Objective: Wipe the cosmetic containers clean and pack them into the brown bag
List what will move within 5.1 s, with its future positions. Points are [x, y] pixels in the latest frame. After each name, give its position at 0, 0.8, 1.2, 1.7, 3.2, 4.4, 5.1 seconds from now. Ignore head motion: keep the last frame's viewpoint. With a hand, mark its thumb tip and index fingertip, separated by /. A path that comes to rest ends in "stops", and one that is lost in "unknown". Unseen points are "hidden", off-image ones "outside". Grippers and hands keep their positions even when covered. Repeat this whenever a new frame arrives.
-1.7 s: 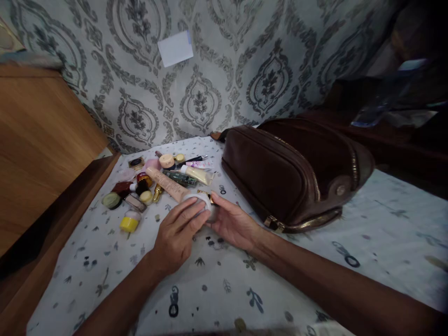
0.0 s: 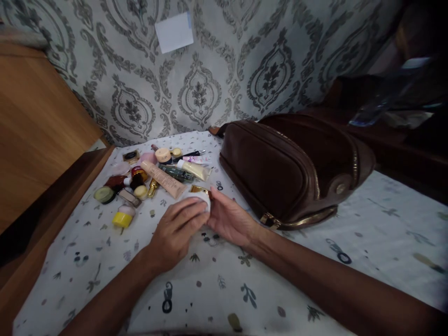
frosted jar with gold lid: [202, 196] [200, 198] [200, 201] [198, 210] [200, 214] [198, 199] [195, 206]
white wipe: [197, 199] [202, 210] [186, 208] [188, 200] [192, 212] [183, 204] [178, 201]
left hand: [194, 225]/[212, 215] [198, 232]/[213, 230] [188, 214]/[188, 218] [188, 219]/[200, 212] [196, 218]/[199, 198] [184, 209]/[184, 214] [178, 207]/[184, 200]
right hand: [206, 186]/[196, 189] [207, 187]/[197, 189] [206, 185]/[192, 188] [200, 192]/[190, 197] [198, 199]/[194, 202] [201, 194]/[203, 194] [197, 197]/[190, 200]

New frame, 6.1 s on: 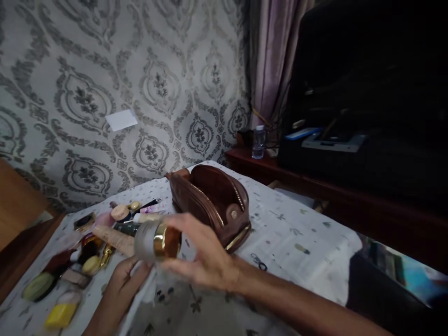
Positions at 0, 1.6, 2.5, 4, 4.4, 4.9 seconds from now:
white wipe: hidden hidden [168, 284] [118, 260] [120, 264] [128, 261]
red jar with gold lid: [91, 243] [91, 243] [91, 243] [91, 243] [87, 241] [98, 237]
right hand: [163, 264]/[158, 222] [203, 202]/[208, 202] [192, 293]/[187, 276] [95, 241]/[93, 238] [97, 242]/[86, 240] [96, 238]/[104, 233]

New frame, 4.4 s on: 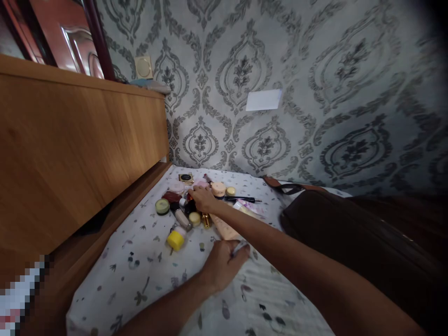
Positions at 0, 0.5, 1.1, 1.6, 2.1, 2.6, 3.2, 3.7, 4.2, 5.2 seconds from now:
white wipe: [237, 249] [242, 251] [245, 251] [239, 251] [228, 236] [288, 288] [254, 252] [264, 253] [280, 268] [260, 267]
red jar with gold lid: [190, 196] [197, 199] [199, 196] [201, 190] [269, 251] [271, 260] [267, 264] [279, 260] [285, 273] [282, 273]
left hand: [249, 246]/[236, 261] [250, 249]/[240, 264] [252, 249]/[243, 266] [255, 258]/[249, 258] [235, 236]/[227, 233] [273, 287]/[299, 280] [259, 252]/[252, 260] [264, 262]/[266, 256] [278, 284]/[287, 260] [271, 256]/[261, 271]
right hand: [197, 202]/[189, 195] [196, 199]/[201, 198] [195, 201]/[198, 196] [192, 203]/[202, 188] [253, 257]/[265, 238] [263, 275]/[261, 258] [261, 279]/[260, 253] [267, 264]/[268, 254] [268, 272]/[269, 260] [266, 277]/[271, 249]

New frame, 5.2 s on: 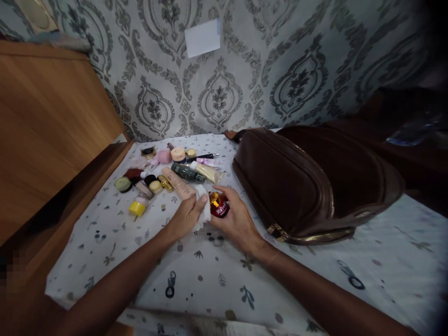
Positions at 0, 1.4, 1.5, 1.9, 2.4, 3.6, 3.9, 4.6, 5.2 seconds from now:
white wipe: [202, 205] [201, 202] [202, 201] [203, 203] [193, 194] [200, 200] [198, 197] [200, 203] [198, 202]
red jar with gold lid: [218, 203] [218, 201] [219, 201] [211, 199] [205, 210] [207, 205] stops
left hand: [206, 194]/[207, 208] [201, 196]/[205, 189] [202, 196]/[207, 190] [213, 207]/[204, 182] [196, 190]/[196, 196] [217, 219]/[211, 184] [211, 210]/[210, 184] [215, 218]/[214, 186] [212, 209]/[213, 190]
right hand: [206, 210]/[211, 189] [208, 209]/[213, 196] [208, 208]/[212, 195] [209, 213]/[206, 188] [211, 212]/[205, 194] [209, 200]/[208, 198] [214, 196]/[210, 198] [213, 192]/[208, 203] [210, 198]/[210, 201]

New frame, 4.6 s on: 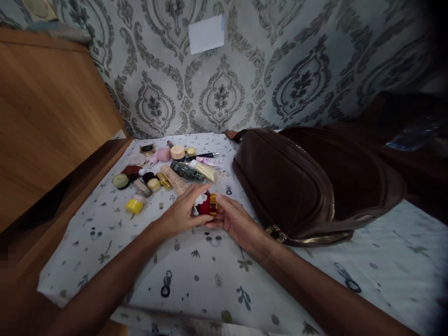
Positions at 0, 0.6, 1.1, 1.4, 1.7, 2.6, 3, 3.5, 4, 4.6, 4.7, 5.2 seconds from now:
white wipe: [199, 202] [197, 201] [201, 199] [203, 206] [209, 207] [194, 198] [192, 211] [378, 271] [367, 274] [357, 277] stops
red jar with gold lid: [207, 204] [206, 203] [210, 205] [216, 200] [220, 193] [213, 200] [218, 192] outside [372, 191] [346, 204] [343, 206] [327, 214]
left hand: [214, 218]/[214, 185] [212, 209]/[212, 190] [203, 202]/[213, 187] [198, 207]/[219, 203] [202, 212]/[224, 214] [199, 194]/[202, 190] [207, 199]/[200, 193] [380, 273]/[381, 211] [335, 283]/[363, 234] [336, 285]/[372, 232] [337, 284]/[372, 231] [335, 284]/[377, 233]
right hand: [212, 192]/[207, 202] [209, 198]/[209, 200] [213, 192]/[209, 202] [215, 188]/[211, 198] [225, 184]/[219, 193] [218, 188]/[212, 199] [220, 198]/[218, 183] outside/[420, 107] [375, 211]/[384, 202] [339, 220]/[323, 209] [341, 222]/[316, 207] [340, 224]/[304, 196]

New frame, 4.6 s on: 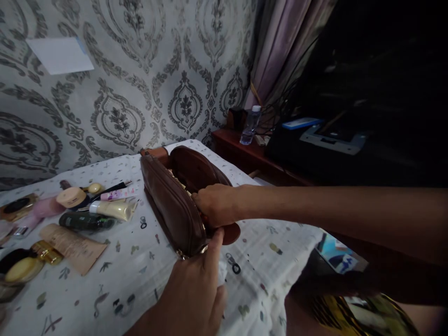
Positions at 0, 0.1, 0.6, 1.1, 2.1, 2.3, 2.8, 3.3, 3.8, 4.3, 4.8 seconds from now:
white wipe: [221, 273] [221, 272] [221, 272] [221, 272] [220, 272] [221, 273] [220, 272] [171, 280] [119, 290] hidden hidden
left hand: [215, 286]/[223, 228] [215, 284]/[223, 227] [214, 285]/[223, 229] [213, 283]/[221, 228] [213, 285]/[224, 230] [214, 286]/[224, 229] [213, 286]/[221, 227] [208, 288]/[211, 225] [117, 295]/[135, 263] [46, 279]/[65, 250] outside
right hand: [211, 223]/[202, 217] [213, 223]/[200, 215] [211, 226]/[193, 208] [209, 219]/[196, 212] [206, 225]/[206, 227] [207, 222]/[205, 222] [222, 196]/[223, 205] unknown

